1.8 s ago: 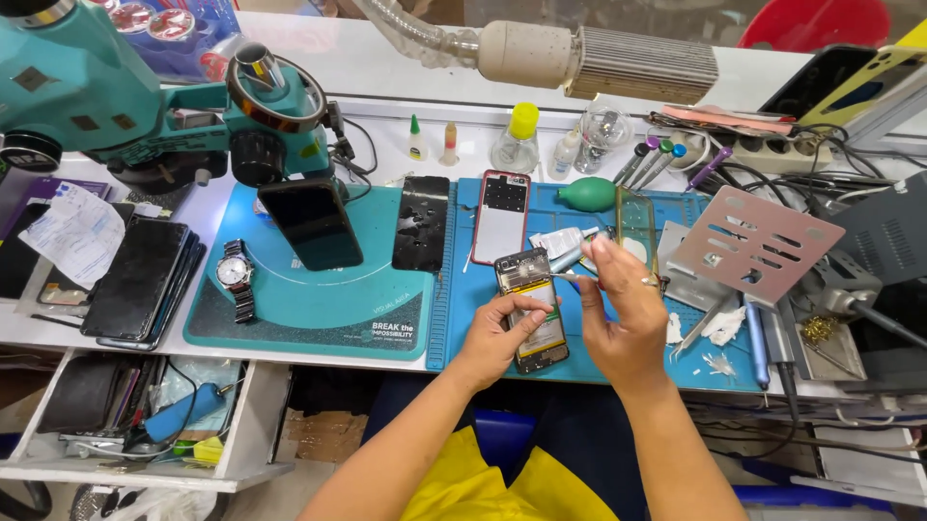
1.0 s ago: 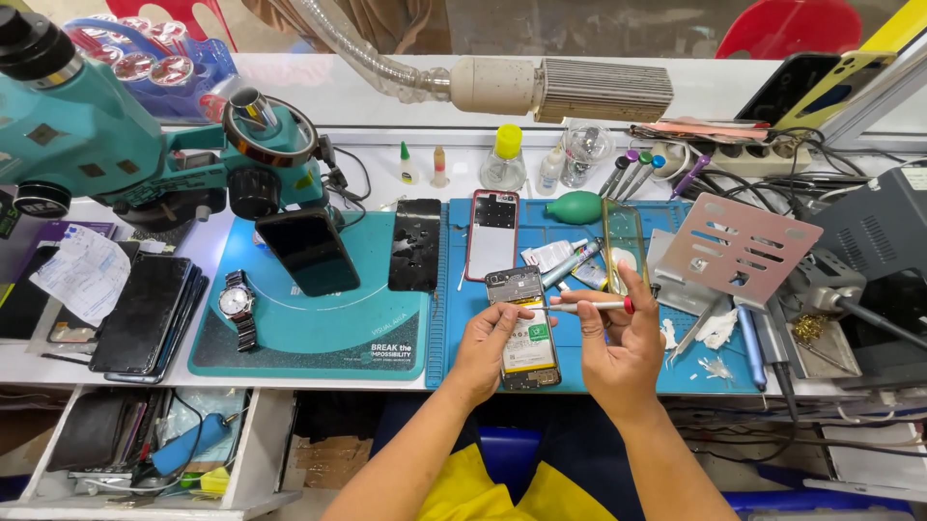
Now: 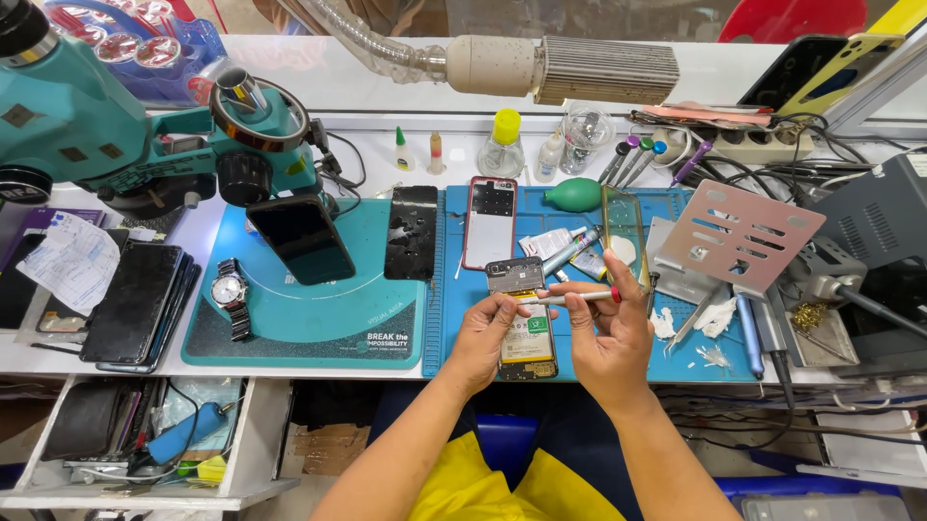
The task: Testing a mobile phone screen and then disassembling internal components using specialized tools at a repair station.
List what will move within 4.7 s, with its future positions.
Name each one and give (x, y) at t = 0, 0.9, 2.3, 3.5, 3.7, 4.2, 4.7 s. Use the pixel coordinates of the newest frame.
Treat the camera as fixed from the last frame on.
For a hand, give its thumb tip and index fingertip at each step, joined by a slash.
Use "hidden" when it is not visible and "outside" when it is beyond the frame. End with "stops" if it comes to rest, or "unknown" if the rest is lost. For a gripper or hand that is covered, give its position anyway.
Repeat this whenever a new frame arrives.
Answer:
silver precision screwdriver with red cap: (572, 298) (572, 301) (580, 284) (581, 270) (591, 275) (584, 285) (576, 274)
left hand: (517, 295)/(533, 313) (521, 301)/(531, 312) (543, 318)/(553, 298) stops
right hand: (573, 300)/(610, 255) (575, 301)/(607, 263) (571, 285)/(578, 254) (581, 266)/(587, 236) (580, 270)/(591, 235) (579, 276)/(585, 240) (568, 278)/(580, 234)

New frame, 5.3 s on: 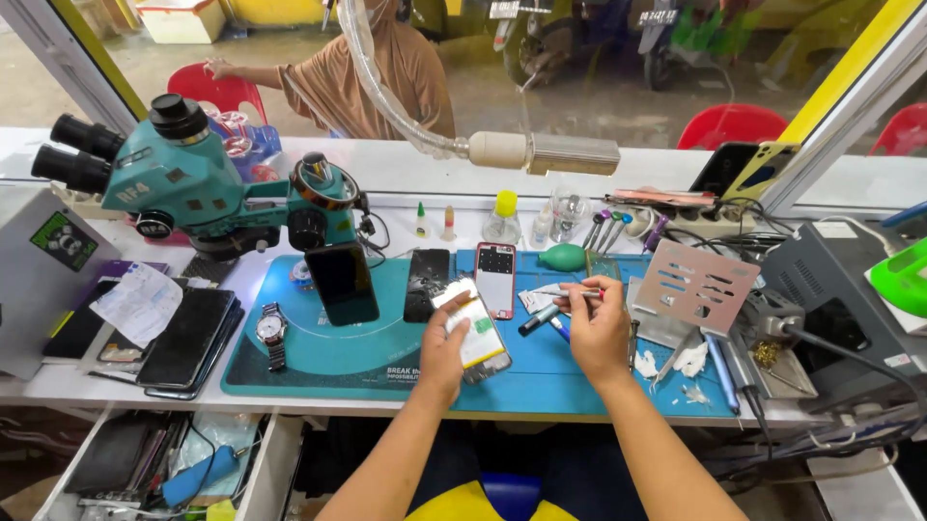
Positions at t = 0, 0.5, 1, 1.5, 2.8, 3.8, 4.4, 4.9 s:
opened smartphone with exposed battery: (471, 330) (442, 324) (443, 326) (448, 326) (517, 332) (519, 338) stops
silver precision screwdriver with red cap: (569, 292) (518, 297) (524, 302) (547, 294) (572, 313) (577, 316) (578, 312) (552, 305)
left hand: (475, 328)/(475, 298) (441, 318)/(434, 288) (443, 317)/(438, 287) (446, 320)/(446, 292) (527, 315)/(536, 320) (533, 324)/(539, 327) (536, 327)/(524, 290) (532, 333)/(490, 280)
right hand: (572, 291)/(579, 285) (521, 296)/(526, 288) (527, 299)/(532, 290) (552, 293)/(559, 282) (577, 311)/(590, 298) (575, 311)/(588, 292) (571, 311)/(592, 284) (541, 308)/(552, 300)

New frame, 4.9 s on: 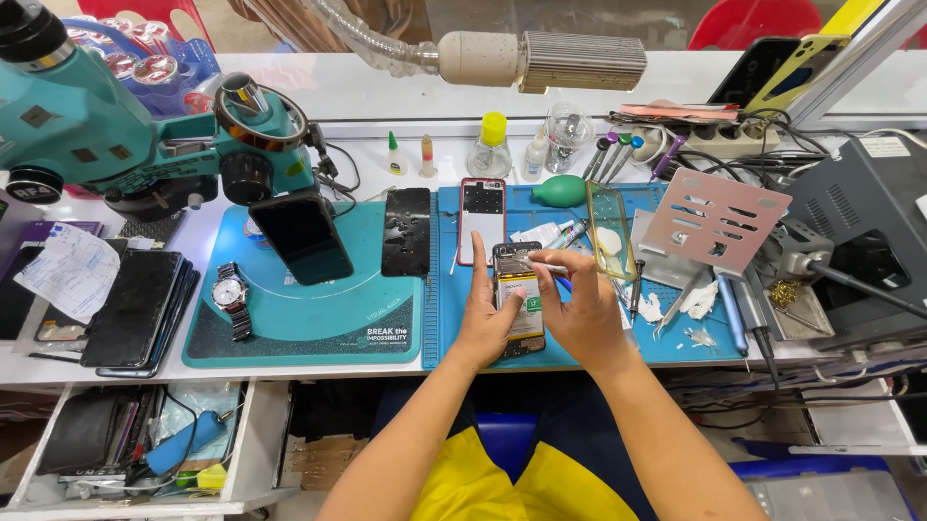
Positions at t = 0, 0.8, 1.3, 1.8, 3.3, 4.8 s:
opened smartphone with exposed battery: (519, 298) (518, 299) (518, 297) (520, 298) (416, 284) (510, 294)
silver precision screwdriver with red cap: (549, 266) (528, 254) (530, 252) (540, 255) (506, 252) (576, 272)
left hand: (526, 295)/(476, 235) (524, 291)/(523, 259) (523, 288)/(521, 259) (524, 291)/(522, 258) (412, 275)/(361, 231) (527, 276)/(536, 278)
right hand: (536, 270)/(549, 260) (525, 257)/(522, 225) (523, 256)/(525, 225) (527, 259)/(533, 207) (516, 250)/(517, 238) (588, 271)/(595, 257)

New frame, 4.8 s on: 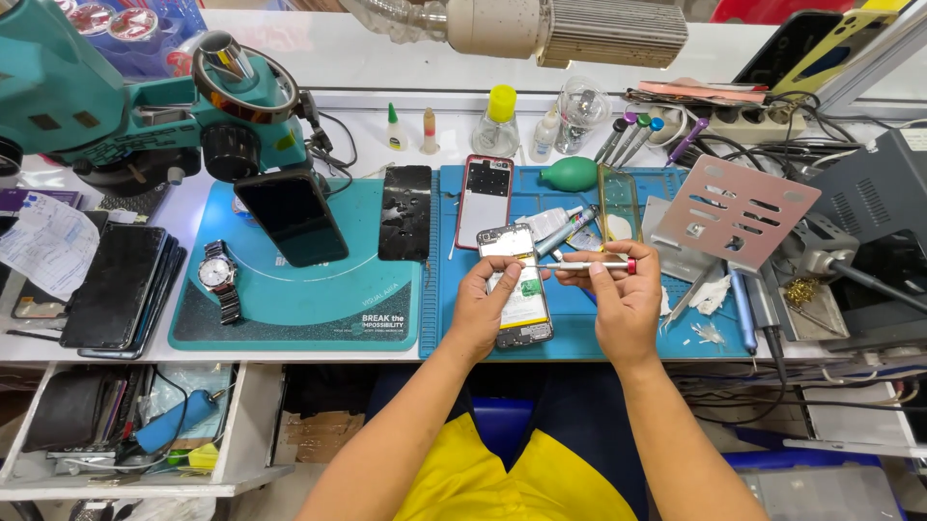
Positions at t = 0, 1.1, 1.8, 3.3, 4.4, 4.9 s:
opened smartphone with exposed battery: (516, 287) (515, 287) (516, 289) (528, 295) (534, 301) (534, 302)
silver precision screwdriver with red cap: (587, 265) (588, 266) (586, 270) (626, 256) (615, 251) (589, 259)
left hand: (535, 268)/(544, 270) (525, 264)/(530, 268) (528, 264)/(533, 270) (556, 294)/(555, 295) (561, 303)/(561, 302) (556, 303)/(555, 303)
right hand: (600, 265)/(609, 250) (600, 266)/(610, 250) (594, 270)/(602, 253) (638, 252)/(653, 236) (628, 246)/(643, 233) (585, 259)/(597, 239)

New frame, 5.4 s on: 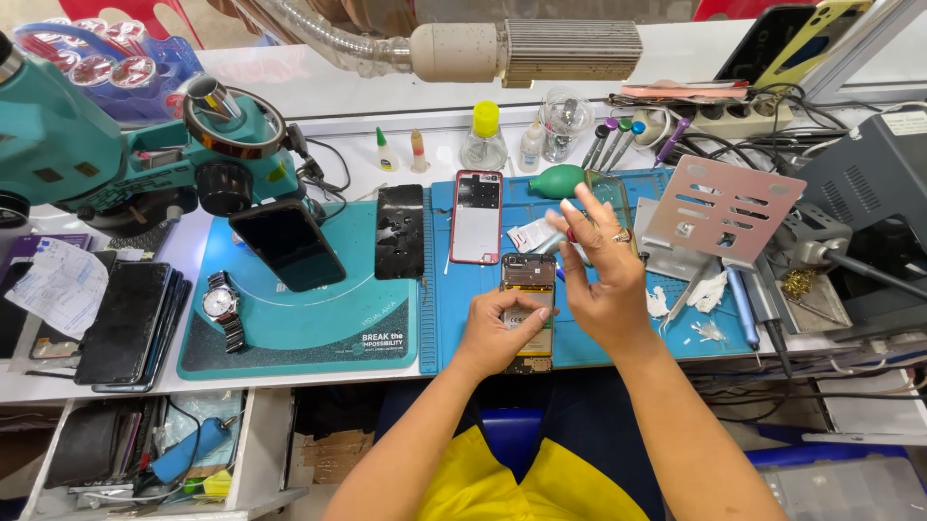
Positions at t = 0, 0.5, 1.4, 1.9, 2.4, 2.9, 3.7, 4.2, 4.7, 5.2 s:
silver precision screwdriver with red cap: (555, 242) (554, 241) (594, 256) (581, 268) (578, 268) (591, 264) (593, 261) (584, 251) (578, 249) (583, 258)
left hand: (549, 310)/(547, 312) (545, 308)/(543, 309) (536, 297)/(545, 295) (536, 292)/(548, 288) (536, 289)/(547, 286) (540, 295)/(552, 285) (544, 303)/(554, 290) (549, 311)/(555, 292) (544, 311)/(552, 292) (540, 312)/(553, 294)
right hand: (557, 241)/(560, 214) (560, 240)/(561, 215) (587, 257)/(630, 211) (578, 270)/(615, 226) (574, 270)/(611, 226) (582, 265)/(621, 224) (588, 263)/(615, 234) (577, 249)/(584, 220) (576, 244)/(581, 216) (573, 253)/(581, 214)

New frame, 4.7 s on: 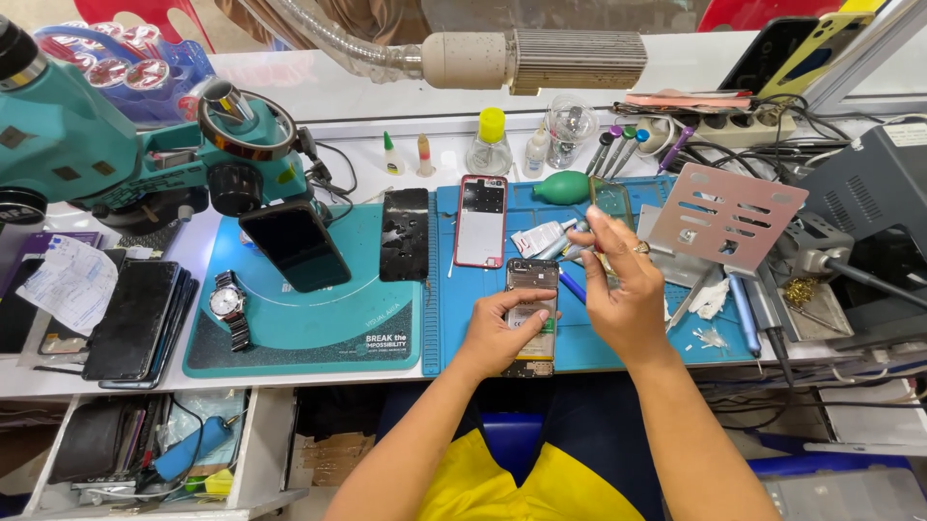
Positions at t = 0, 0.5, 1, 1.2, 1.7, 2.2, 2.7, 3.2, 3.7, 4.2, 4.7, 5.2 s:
opened smartphone with exposed battery: (530, 317) (531, 318) (446, 295) (408, 296) (412, 295) (474, 301) (512, 305) (504, 300) (516, 311) (532, 312) stops
silver precision screwdriver with red cap: (582, 252) (587, 260) (592, 248) (524, 255) (491, 247) (592, 259) (579, 273) (583, 263) (586, 275) (596, 271) (554, 266) (529, 263)
left hand: (548, 314)/(556, 295) (544, 315)/(557, 297) (466, 298)/(470, 269) (414, 290)/(416, 260) (423, 288)/(423, 255) (499, 295)/(498, 271) (529, 286)/(535, 278) (518, 288)/(518, 283) (540, 302)/(539, 296) (552, 311)/(555, 295) (546, 309)/(553, 296) (548, 315)/(551, 301)
right hand: (581, 247)/(586, 219) (577, 256)/(586, 218) (593, 247)/(606, 239) (529, 255)/(535, 252) (501, 247)/(503, 244) (601, 256)/(615, 244) (590, 271)/(605, 251) (582, 255)/(589, 255) (584, 271)/(606, 234) (589, 267)/(611, 249) (543, 264)/(553, 250) (529, 269)/(525, 242)

